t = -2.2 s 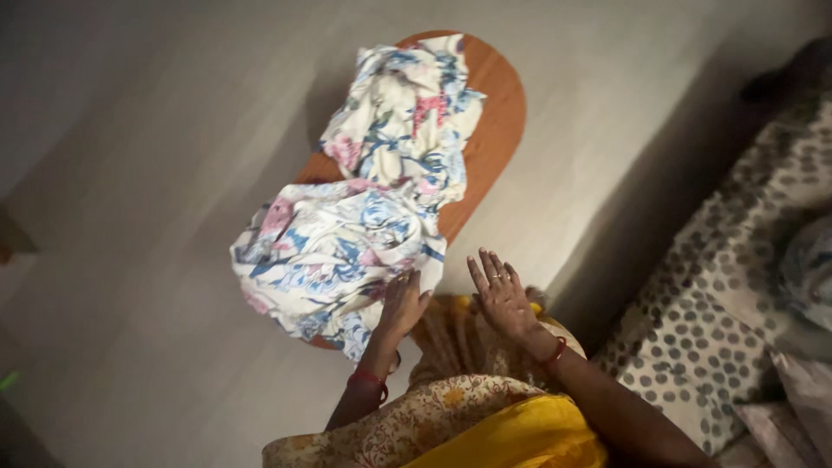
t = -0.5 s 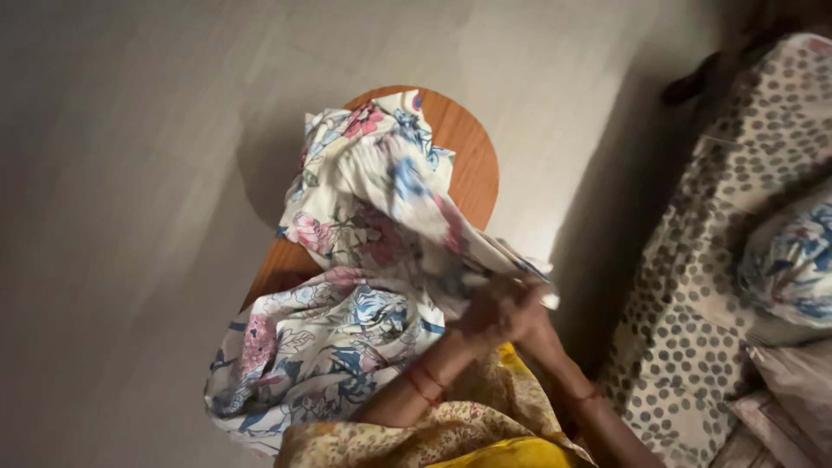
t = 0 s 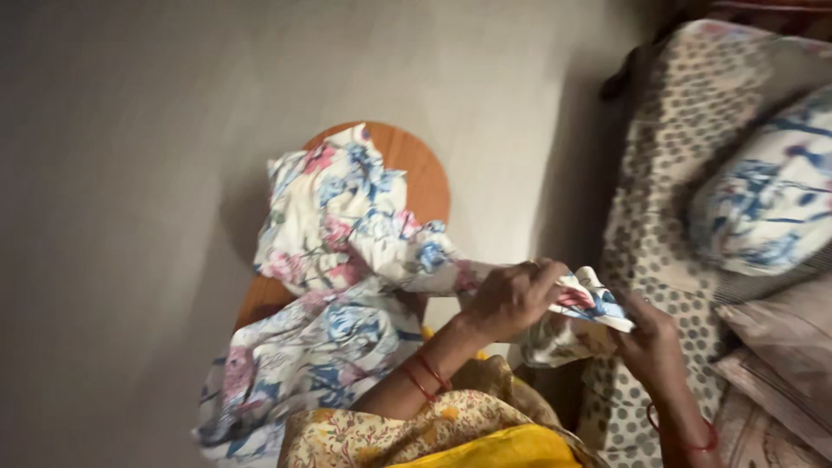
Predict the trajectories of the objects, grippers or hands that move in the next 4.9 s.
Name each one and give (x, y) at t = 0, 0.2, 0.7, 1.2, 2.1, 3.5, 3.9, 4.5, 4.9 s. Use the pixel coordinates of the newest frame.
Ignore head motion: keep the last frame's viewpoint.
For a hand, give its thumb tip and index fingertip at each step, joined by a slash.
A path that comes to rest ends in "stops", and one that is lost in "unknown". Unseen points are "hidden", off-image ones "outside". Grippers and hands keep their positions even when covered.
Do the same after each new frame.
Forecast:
white floral bolster cover: (501, 289) (586, 292) outside outside hidden outside outside outside outside
left hand: (566, 282)/(560, 271) (585, 340)/(593, 262) (676, 374)/(734, 301) (724, 423)/(766, 435) outside (772, 404)/(751, 408) (764, 423)/(749, 423) outside outside
right hand: (606, 321)/(607, 288) (661, 321)/(656, 288) outside outside unknown

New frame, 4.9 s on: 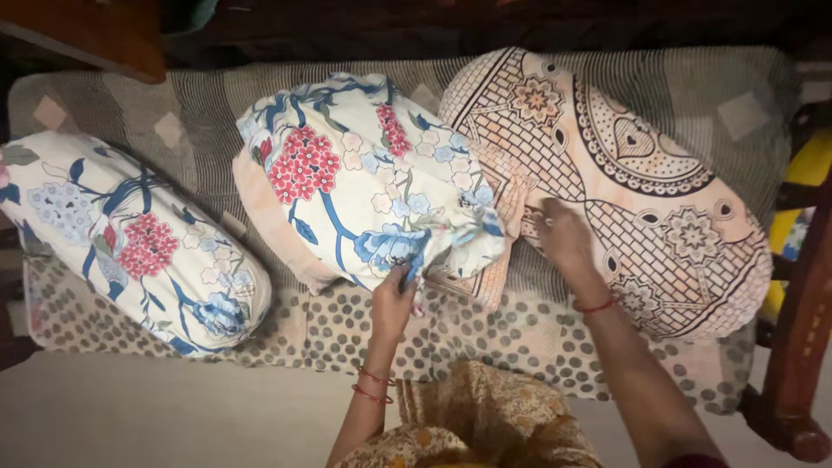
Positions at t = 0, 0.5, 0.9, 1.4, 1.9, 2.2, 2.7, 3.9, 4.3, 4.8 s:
white floral bolster cover: (370, 182) (368, 180) (363, 190) (340, 222) (370, 205) (363, 191) (345, 185) (366, 237) (355, 216) (326, 210)
peach bolster with black pattern: (611, 195) (600, 196) (608, 201) (640, 291) (596, 318) (578, 315) (571, 335) (551, 326) (509, 328) (482, 340)
left hand: (415, 280)/(411, 268) (396, 276)/(388, 268) (376, 292)/(371, 284) (419, 304)/(405, 296) (433, 268)/(422, 282) (410, 238)/(418, 237) (426, 233)/(420, 221) (475, 376)/(481, 335) (401, 359)/(367, 350) (379, 357)/(325, 363)
right hand: (534, 221)/(538, 206) (548, 247)/(561, 210) (564, 235)/(571, 217) (749, 349)/(733, 319) (613, 277)/(645, 269) (581, 271)/(626, 245) (632, 419)/(635, 378) (485, 338)/(486, 299) (430, 393)/(417, 337) (395, 279)/(389, 230)

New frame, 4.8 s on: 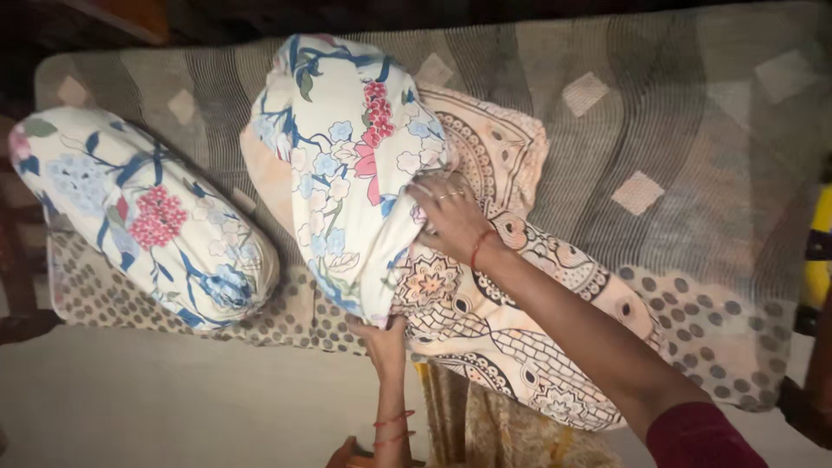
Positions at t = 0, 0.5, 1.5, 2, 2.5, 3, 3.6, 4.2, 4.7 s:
white floral bolster cover: (351, 169) (356, 172) (405, 158) (396, 173) (423, 183) (400, 213) (366, 181) (333, 154) (356, 151)
peach bolster with black pattern: (501, 306) (495, 301) (514, 301) (512, 302) (523, 306) (507, 332) (464, 319) (444, 279) (456, 281)
left hand: (399, 315)/(348, 320) (404, 317)/(365, 308) (433, 261)/(413, 255) (434, 261)/(422, 242) (453, 268)/(446, 268) (484, 337)/(476, 331) (387, 282)/(371, 271) (378, 256)/(337, 241) (370, 266)/(352, 264)
right hand: (417, 236)/(412, 186) (461, 190)/(444, 168) (520, 234)/(527, 190) (537, 221)/(528, 194) (550, 208)/(554, 204) (505, 222)/(488, 212) (437, 243)/(442, 232) (411, 102)/(396, 90) (488, 177)/(475, 160)

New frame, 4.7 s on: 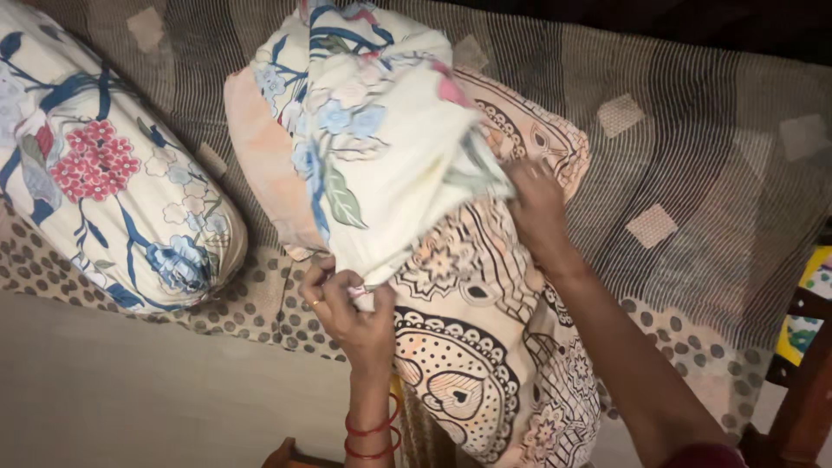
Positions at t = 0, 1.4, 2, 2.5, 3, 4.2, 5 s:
white floral bolster cover: (380, 137) (405, 194) (492, 139) (541, 105) (490, 179) (581, 165) (532, 150)
peach bolster with black pattern: (474, 312) (479, 379) (561, 318) (588, 270) (637, 336) (571, 341) (508, 331)
left hand: (379, 280)/(359, 276) (437, 373)/(425, 364) (447, 260)/(438, 232) (492, 178)/(487, 165) (574, 336)/(585, 317) (532, 284)/(513, 253) (489, 258)/(481, 260)
right hand: (517, 196)/(509, 175) (484, 375)/(479, 358) (649, 233)/(659, 204) (648, 179)/(668, 153) (633, 233)/(634, 213) (632, 316)/(640, 284) (511, 326)/(569, 286)

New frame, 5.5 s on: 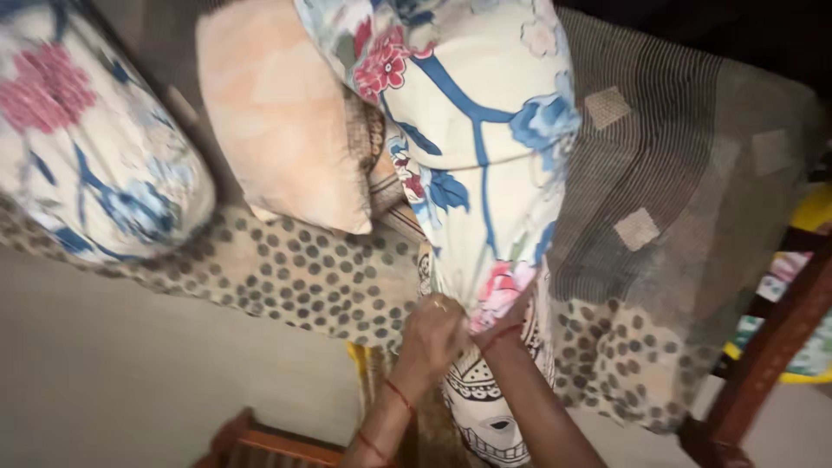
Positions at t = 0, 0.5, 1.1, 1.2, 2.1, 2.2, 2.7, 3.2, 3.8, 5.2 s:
white floral bolster cover: (468, 137) (412, 126) (431, 122) (422, 125) (361, 179) (352, 174) (342, 189) (302, 170) (315, 144) (224, 294)
peach bolster with black pattern: (491, 344) (473, 305) (455, 298) (459, 299) (474, 383) (477, 361) (432, 362) (391, 379) (603, 394) (458, 284)
left hand: (466, 321)/(460, 319) (447, 256)/(461, 223) (428, 248)/(435, 213) (431, 243)/(441, 211) (447, 431)/(459, 403) (415, 406)/(444, 379) (369, 371)/(364, 339) (310, 361)/(299, 350) (365, 315)/(349, 300) (345, 313)/(329, 307)
right hand: (456, 262)/(487, 241) (402, 316)/(396, 300) (499, 223)/(524, 196) (485, 239)/(522, 206) (355, 336)/(379, 296) (345, 339)/(364, 297) (464, 303)/(456, 287) (392, 283)/(386, 278) (496, 367)/(477, 345) (369, 310)/(359, 238)

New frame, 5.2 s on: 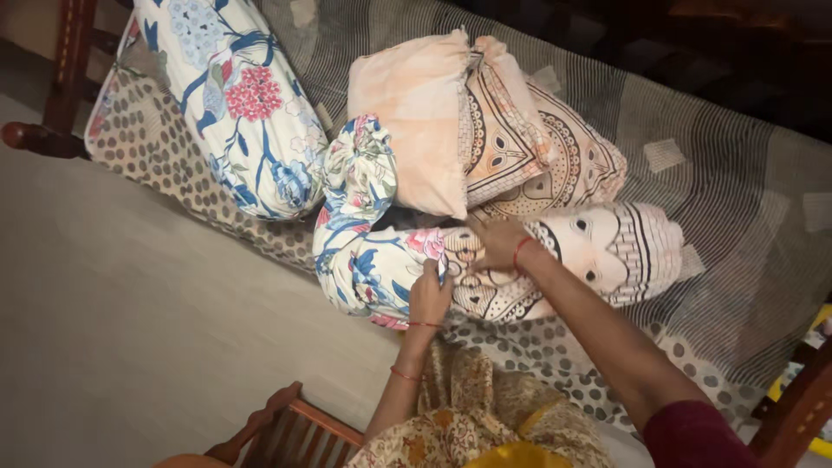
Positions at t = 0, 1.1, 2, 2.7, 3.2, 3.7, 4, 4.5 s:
white floral bolster cover: (364, 241) (368, 271) (385, 262) (390, 271) (400, 281) (408, 285) stops
peach bolster with black pattern: (546, 260) (584, 368) (550, 385) (553, 343) (547, 346) (594, 339) (588, 341) (594, 347)
left hand: (448, 272)/(435, 266) (425, 306)/(419, 296) (485, 340)/(488, 335) (445, 289)/(445, 293) (489, 339)/(481, 339) (490, 304)/(465, 289) (477, 308)/(466, 297) (483, 314)/(467, 306)
right hand: (471, 270)/(471, 215) (509, 347)/(506, 332) (462, 326)/(467, 311) (478, 311)/(478, 307) (495, 269)/(508, 252) (500, 327)/(504, 317) (505, 344)/(508, 331) (507, 348)/(513, 311)

